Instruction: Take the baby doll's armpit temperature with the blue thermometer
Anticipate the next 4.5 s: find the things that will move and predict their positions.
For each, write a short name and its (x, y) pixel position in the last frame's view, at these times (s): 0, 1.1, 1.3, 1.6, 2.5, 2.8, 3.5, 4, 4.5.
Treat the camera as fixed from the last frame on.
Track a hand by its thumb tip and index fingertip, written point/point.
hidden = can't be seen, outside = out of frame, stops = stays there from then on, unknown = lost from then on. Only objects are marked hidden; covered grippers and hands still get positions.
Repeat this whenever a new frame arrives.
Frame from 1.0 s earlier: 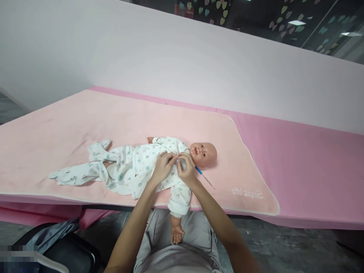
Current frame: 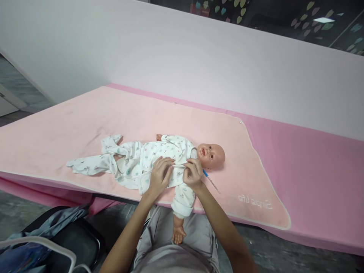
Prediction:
left hand: (172, 167)/(175, 166) (172, 168)/(170, 164) (160, 170)/(162, 166) (157, 169)/(160, 168) (159, 171)/(159, 169) (157, 172)/(158, 171) (192, 155)/(191, 154) (179, 144)/(180, 145) (174, 135)/(171, 138)
right hand: (188, 168)/(183, 166) (183, 167)/(180, 168) (184, 166)/(181, 168) (185, 166)/(182, 168) (190, 174)/(185, 170) (211, 190)/(213, 182) (226, 193)/(223, 191) (184, 144)/(183, 146) (187, 163)/(183, 163)

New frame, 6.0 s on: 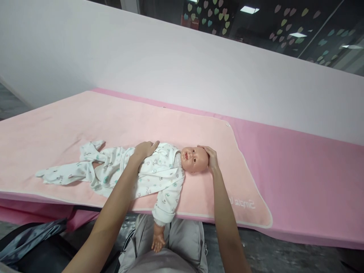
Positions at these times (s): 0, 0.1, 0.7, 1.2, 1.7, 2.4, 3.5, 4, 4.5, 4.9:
blue thermometer: hidden hidden hidden hidden hidden hidden hidden hidden (200, 160) (231, 178)
left hand: (159, 142)/(154, 149) (159, 142)/(154, 149) (159, 142)/(154, 150) (159, 142)/(154, 149) (159, 142)/(154, 149) (159, 142)/(154, 149) (161, 143)/(162, 139) (159, 143)/(163, 142) (165, 170)/(170, 168) (148, 178)/(150, 166)
right hand: (206, 147)/(202, 146) (206, 148)/(202, 146) (208, 146)/(205, 142) (207, 147)/(204, 144) (206, 147)/(201, 146) (210, 146)/(206, 144) (217, 141)/(211, 141) (172, 148)/(173, 152) (221, 154)/(226, 170) (250, 179)/(261, 204)

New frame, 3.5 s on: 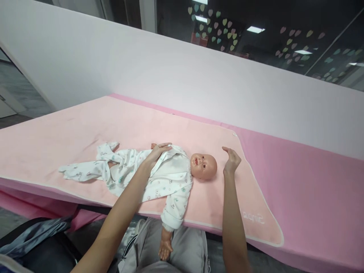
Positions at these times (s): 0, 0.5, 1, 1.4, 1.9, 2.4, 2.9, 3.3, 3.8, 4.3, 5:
blue thermometer: hidden hidden (212, 165) (243, 177) (220, 202) (202, 205) (207, 183) (201, 186) (197, 184) (201, 190) (201, 190)
left hand: (173, 148)/(173, 145) (171, 148)/(174, 147) (177, 174)/(181, 172) (160, 181)/(161, 169) (160, 183)/(163, 172) (160, 184)/(163, 172) (160, 181)/(162, 171) (184, 174)/(185, 171) (180, 166)/(183, 163) (178, 168)/(181, 166) (180, 169)/(183, 167)
right hand: (227, 149)/(220, 149) (182, 153)/(182, 157) (233, 162)/(238, 178) (265, 187)/(275, 213) (237, 206)/(243, 224) (223, 207)/(219, 196) (229, 194)/(224, 208) (209, 197)/(209, 201) (197, 182)/(194, 178) (182, 170)/(179, 164) (185, 170)/(181, 164)

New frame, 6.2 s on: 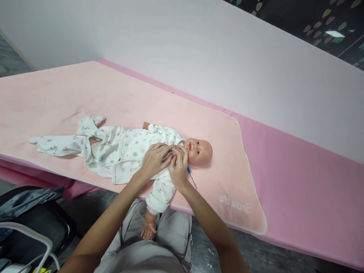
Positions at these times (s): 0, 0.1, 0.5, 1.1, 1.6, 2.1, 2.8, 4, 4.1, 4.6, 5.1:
left hand: (172, 154)/(176, 146) (173, 155)/(176, 147) (172, 154)/(177, 146) (171, 157)/(175, 147) (168, 155)/(174, 147) (169, 156)/(173, 149) (169, 155)/(174, 149) (170, 158)/(175, 151) stops

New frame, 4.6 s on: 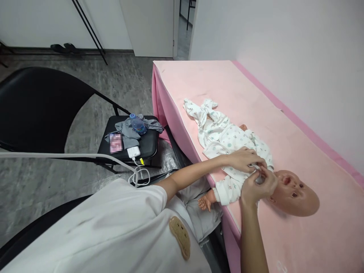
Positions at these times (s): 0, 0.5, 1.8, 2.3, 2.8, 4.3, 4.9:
left hand: (254, 170)/(263, 169) (254, 168)/(262, 169) (262, 168)/(267, 165) (260, 167)/(267, 166) (260, 166)/(266, 167) (261, 169)/(263, 166) (265, 168)/(263, 166)
right hand: (260, 171)/(260, 166) (262, 173)/(260, 167) (264, 171)/(264, 165) (265, 172)/(263, 165) stops

